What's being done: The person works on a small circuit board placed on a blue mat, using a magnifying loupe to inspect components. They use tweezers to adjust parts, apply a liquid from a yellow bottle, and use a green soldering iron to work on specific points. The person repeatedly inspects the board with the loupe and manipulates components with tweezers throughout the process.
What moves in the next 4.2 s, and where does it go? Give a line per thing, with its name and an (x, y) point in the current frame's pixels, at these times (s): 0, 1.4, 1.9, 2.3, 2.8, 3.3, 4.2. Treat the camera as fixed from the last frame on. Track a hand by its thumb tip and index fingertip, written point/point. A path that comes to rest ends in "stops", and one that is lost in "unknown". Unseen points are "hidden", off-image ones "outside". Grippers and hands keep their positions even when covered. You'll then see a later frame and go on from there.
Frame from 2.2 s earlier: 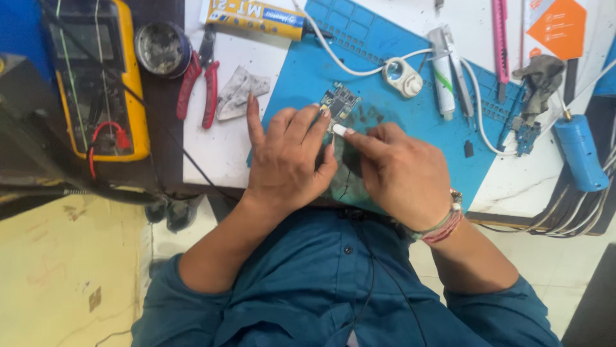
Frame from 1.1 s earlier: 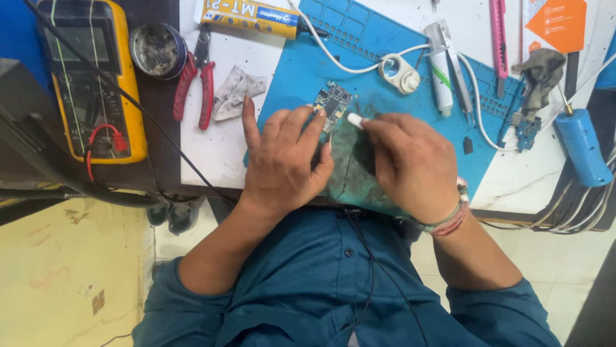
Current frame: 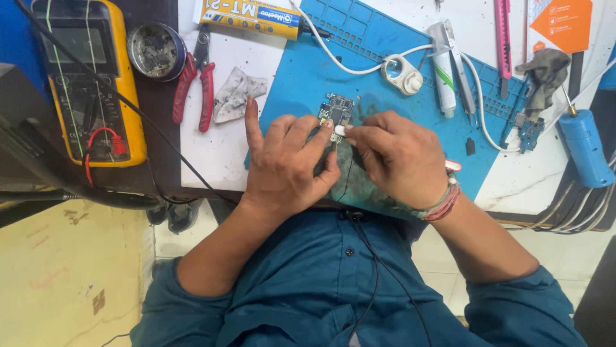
white and red toothbrush: (343, 131) (340, 130) (341, 132) (457, 58) (477, 100) stops
white magnifying loupe: (401, 75) (401, 75) (401, 75) (401, 75) (407, 79) (360, 130) (361, 128)
left hand: (333, 154)/(327, 125) (334, 151)/(330, 123) (333, 152)/(329, 124) (334, 152)/(329, 124) (334, 153)/(328, 118) (330, 142)/(334, 89) (335, 143)/(341, 100)
right hand: (354, 141)/(347, 131) (355, 135)/(347, 128) (358, 144)/(348, 133) (464, 74)/(462, 69) (400, 98)/(417, 82) (360, 146)/(372, 116) (360, 146)/(371, 116)

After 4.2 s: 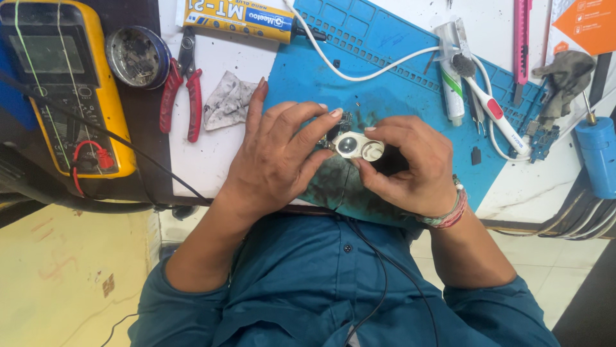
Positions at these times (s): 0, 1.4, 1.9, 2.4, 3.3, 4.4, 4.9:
white magnifying loupe: (359, 147) (361, 149) (362, 150) (363, 150) (363, 160) (369, 158) (373, 159)
left hand: (331, 155)/(337, 113) (333, 156)/(331, 141) (333, 157)/(330, 141) (334, 158)/(331, 141) (333, 161)/(331, 124) (336, 156)/(333, 143) (337, 156)/(332, 143)
right hand: (358, 160)/(371, 131) (360, 162)/(374, 133) (361, 162)/(375, 134) (361, 163)/(377, 135) (363, 164)/(375, 139) (367, 163)/(379, 142) (367, 163)/(379, 144)

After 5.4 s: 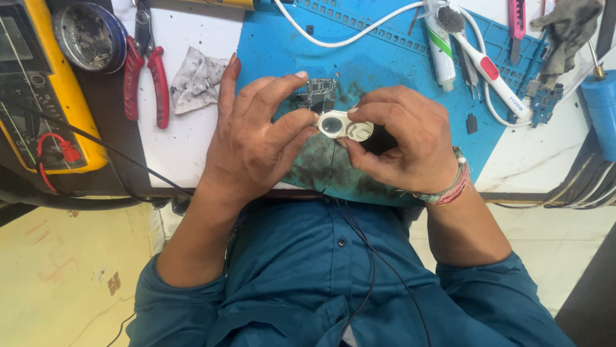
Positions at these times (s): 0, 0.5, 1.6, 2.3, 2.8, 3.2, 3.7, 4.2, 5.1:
small circuit board: (318, 96) (318, 100) (311, 101) (318, 109) (318, 109) (318, 109) (318, 104) (315, 104) (311, 107)
white magnifying loupe: (346, 126) (352, 115) (370, 75) stops
metal tweezers: (465, 56) (465, 56) (465, 56) (465, 56) (460, 43) (436, 139) (385, 149) (377, 150) hidden
left hand: (316, 132)/(308, 116) (316, 130)/(303, 109) (235, 255)/(240, 270) (229, 256)/(248, 268) (234, 253)/(236, 260) (253, 260)/(249, 247) (313, 157)/(309, 132) stops
right hand: (346, 138)/(355, 113) (351, 126)/(368, 101) (327, 137)/(313, 86) (496, 48)/(492, 40) (459, 64)/(476, 50) (386, 123)/(402, 121) (344, 132)/(349, 122) (338, 132)/(343, 122) (328, 94)/(337, 97)

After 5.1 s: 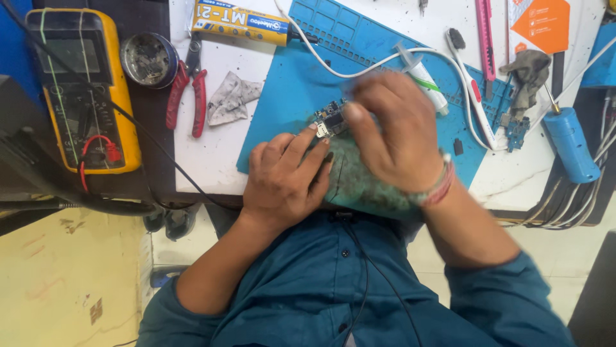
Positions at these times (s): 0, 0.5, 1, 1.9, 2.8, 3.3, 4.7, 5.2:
metal tweezers: hidden hidden hidden (277, 6) (390, 159) (382, 160) stops

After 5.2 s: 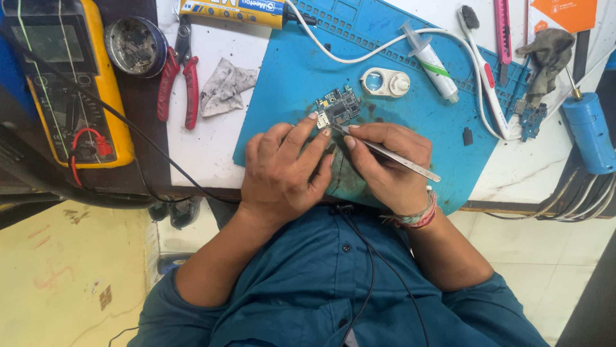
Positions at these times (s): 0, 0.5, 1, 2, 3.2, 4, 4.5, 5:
metal tweezers: (387, 153) (388, 153) (388, 154) (389, 154) (396, 149) (392, 151) (403, 150) (394, 176)
left hand: (328, 157)/(324, 130) (328, 157)/(325, 131) (328, 157)/(325, 131) (329, 158)/(326, 131) (332, 158)/(331, 131) (332, 157)/(331, 131) (332, 157)/(331, 130) (334, 170)/(331, 153)
right hand: (351, 139)/(354, 129) (352, 139)/(355, 129) (352, 141)/(355, 131) (351, 140)/(354, 131) (359, 131)/(363, 122) (357, 133)/(362, 124) (367, 129)/(371, 123) (358, 163)/(363, 159)

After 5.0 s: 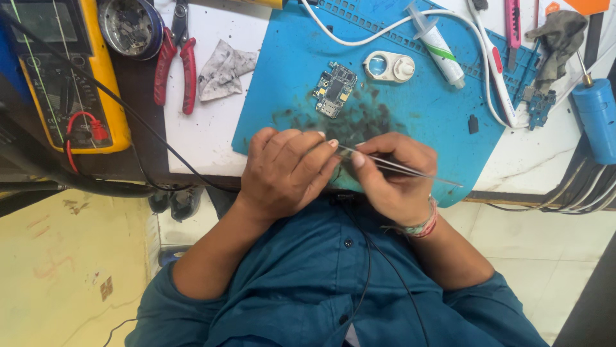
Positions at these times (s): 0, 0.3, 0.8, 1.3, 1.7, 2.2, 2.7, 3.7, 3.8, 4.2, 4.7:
metal tweezers: (395, 166) (398, 170) (585, 177) (580, 117) (504, 145) (520, 72) (431, 140) (382, 150) stops
left hand: (333, 160)/(331, 142) (329, 161)/(328, 152) (456, 258)/(455, 165) (462, 281)/(471, 208) (462, 254)/(460, 174) (453, 255)/(464, 171) (369, 185)/(364, 158) (327, 137)/(326, 113) stops
right hand: (358, 152)/(363, 148) (361, 158)/(364, 153) (574, 208)/outside outside (519, 164)/(514, 86) (601, 81)/(544, 84) (397, 114)/(398, 104) (353, 128)/(361, 124) stops

